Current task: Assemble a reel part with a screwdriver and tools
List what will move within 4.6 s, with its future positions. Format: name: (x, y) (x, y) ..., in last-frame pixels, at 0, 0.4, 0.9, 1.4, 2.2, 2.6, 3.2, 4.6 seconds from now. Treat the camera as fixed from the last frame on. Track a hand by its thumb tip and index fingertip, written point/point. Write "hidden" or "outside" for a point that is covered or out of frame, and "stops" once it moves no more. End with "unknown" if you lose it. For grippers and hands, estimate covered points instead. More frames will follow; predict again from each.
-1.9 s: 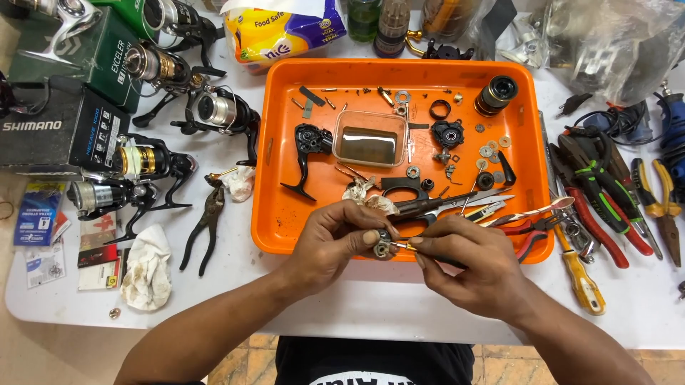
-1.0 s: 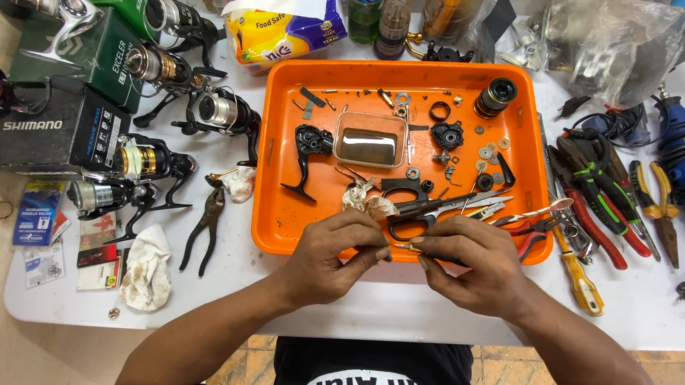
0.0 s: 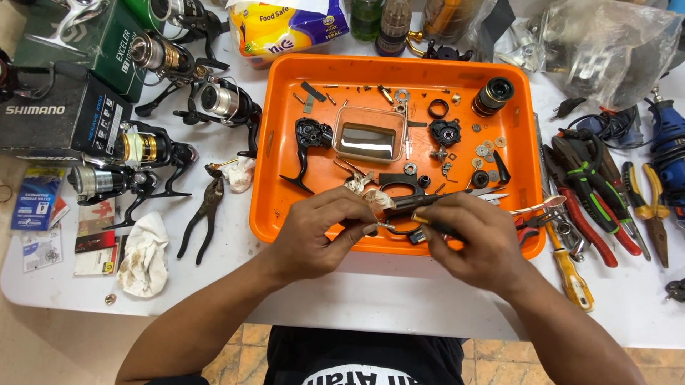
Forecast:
small metal reel gear part: (372, 230) (373, 237) (288, 180) (257, 171) (279, 171) (300, 178) (313, 203) (314, 211)
black-handled screwdriver with gold collar: (439, 228) (429, 233) (373, 222) (300, 211) (314, 214) (317, 217) (317, 217) hidden
thin steel precision screwdriver: hidden hidden hidden hidden hidden hidden (453, 193) (369, 223)
left hand: (375, 223)/(378, 222) (378, 230)/(380, 228) (282, 173)/(282, 158) (249, 157)/(251, 145) (273, 163)/(271, 144) (293, 174)/(296, 159) (302, 198)/(309, 185) (305, 206)/(314, 194)
right hand: (423, 225)/(420, 214) (405, 241)/(401, 213) (364, 220)/(366, 208) (297, 211)/(300, 205) (324, 219)/(320, 209) (344, 232)/(335, 231) (445, 185)/(458, 171) (406, 248)/(377, 223)

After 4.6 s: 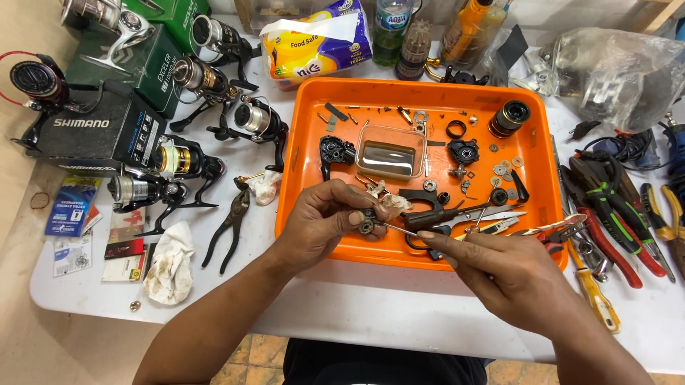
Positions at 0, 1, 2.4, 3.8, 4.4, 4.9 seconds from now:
small metal reel gear part: (367, 222) (361, 219) (361, 222) (369, 232) (374, 229) (372, 236)
left hand: (359, 218)/(367, 206) (355, 212)/(361, 203) (354, 212)/(360, 206) (361, 220)/(367, 217) (362, 235)/(378, 214) (363, 243)/(375, 225)
right hand: (454, 261)/(427, 235) (443, 248)/(414, 228) (438, 252)/(410, 229) (433, 250)/(412, 237) (452, 255)/(429, 237) (455, 254)/(428, 239)

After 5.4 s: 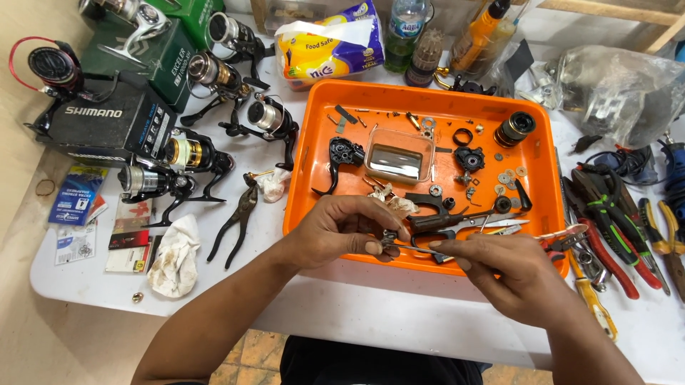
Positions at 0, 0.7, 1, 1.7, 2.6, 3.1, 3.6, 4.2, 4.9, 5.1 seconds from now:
small metal reel gear part: (389, 244) (387, 249) (387, 241) (393, 235) (392, 240) (393, 243) (402, 253) (398, 248) (397, 244) (398, 252)
thin steel precision screwdriver: (430, 251) (430, 251) (430, 248) (425, 236) (425, 241) (428, 245) (437, 254) (432, 254) (430, 248) (432, 254)
left hand: (382, 246)/(396, 228) (381, 255)/(396, 238) (387, 250)/(399, 229) (387, 240)/(402, 216) (391, 250)/(400, 226) (394, 252)/(405, 226) (400, 256)/(414, 239) (394, 256)/(402, 238) (395, 246)/(403, 227) (396, 258)/(407, 240)
right hand: (460, 260)/(437, 247) (470, 258)/(442, 246) (465, 259)/(439, 244) (441, 254)/(417, 231) (443, 253)/(419, 235) (448, 247)/(422, 234) (448, 256)/(423, 253) (451, 259)/(422, 242) (451, 252)/(420, 242) (444, 257)/(417, 252)

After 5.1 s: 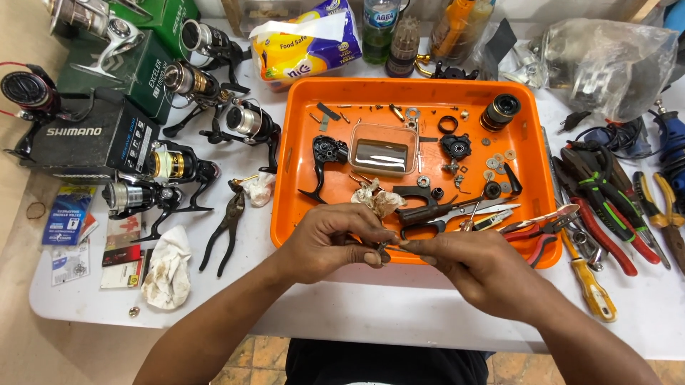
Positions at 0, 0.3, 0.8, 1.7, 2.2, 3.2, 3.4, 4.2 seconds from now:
small metal reel gear part: (381, 251) (379, 244) (383, 251) (378, 234) (383, 227) (384, 233) (383, 233) (385, 239)
left hand: (379, 257)/(389, 239) (379, 248)/(388, 224) (379, 256)/(391, 235) (375, 241)/(375, 222) (381, 233)/(374, 224) (387, 240)/(375, 229) (387, 241)/(375, 230) (390, 246)/(389, 232)
right hand: (430, 253)/(402, 249) (433, 245)/(405, 237) (431, 259)/(407, 246) (431, 243)/(409, 229) (429, 243)/(408, 223) (402, 263)/(396, 248) (401, 264)/(398, 252) (416, 264)/(414, 264)

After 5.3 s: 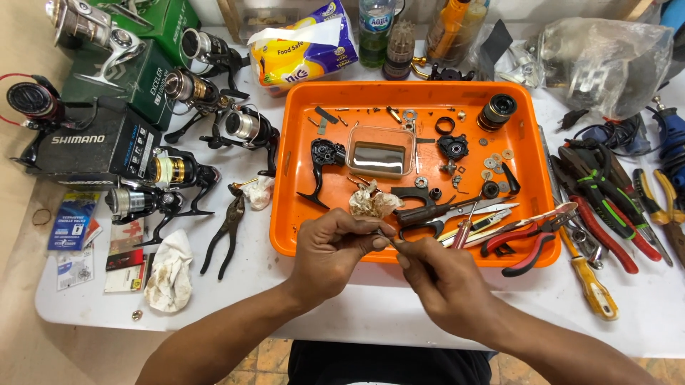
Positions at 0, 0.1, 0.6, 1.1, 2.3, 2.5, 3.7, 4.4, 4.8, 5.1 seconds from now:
left hand: (381, 244)/(370, 234) (381, 243)/(370, 236) (387, 251)/(383, 236) (380, 246)/(371, 234) (380, 247)/(373, 235) (388, 251)/(386, 241) (375, 240)/(380, 220) (381, 247)/(390, 237) (382, 244)/(387, 224) (379, 245)/(385, 231)
right hand: (404, 264)/(401, 259) (400, 262)/(397, 254) (415, 267)/(419, 271) (401, 264)/(404, 263) (402, 264)/(401, 258) (412, 268)/(414, 270) (425, 257)/(408, 242) (413, 264)/(406, 261) (421, 250)/(408, 236) (417, 263)/(411, 258)

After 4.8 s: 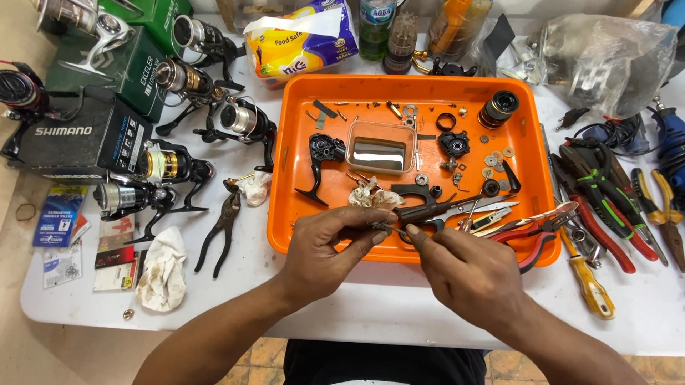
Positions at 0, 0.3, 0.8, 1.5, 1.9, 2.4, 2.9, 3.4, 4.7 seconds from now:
left hand: (384, 237)/(390, 216) (381, 238)/(388, 223) (382, 235)/(391, 224) (378, 236)/(384, 218) (380, 240)/(380, 221) (384, 243)/(385, 233) stops
right hand: (424, 243)/(410, 229) (418, 257)/(412, 252) (422, 251)/(407, 234) (429, 241)/(418, 229) (430, 249)/(402, 232) (425, 259)/(398, 230) (428, 255)/(402, 230) (429, 255)/(403, 230) (429, 254)/(401, 237)

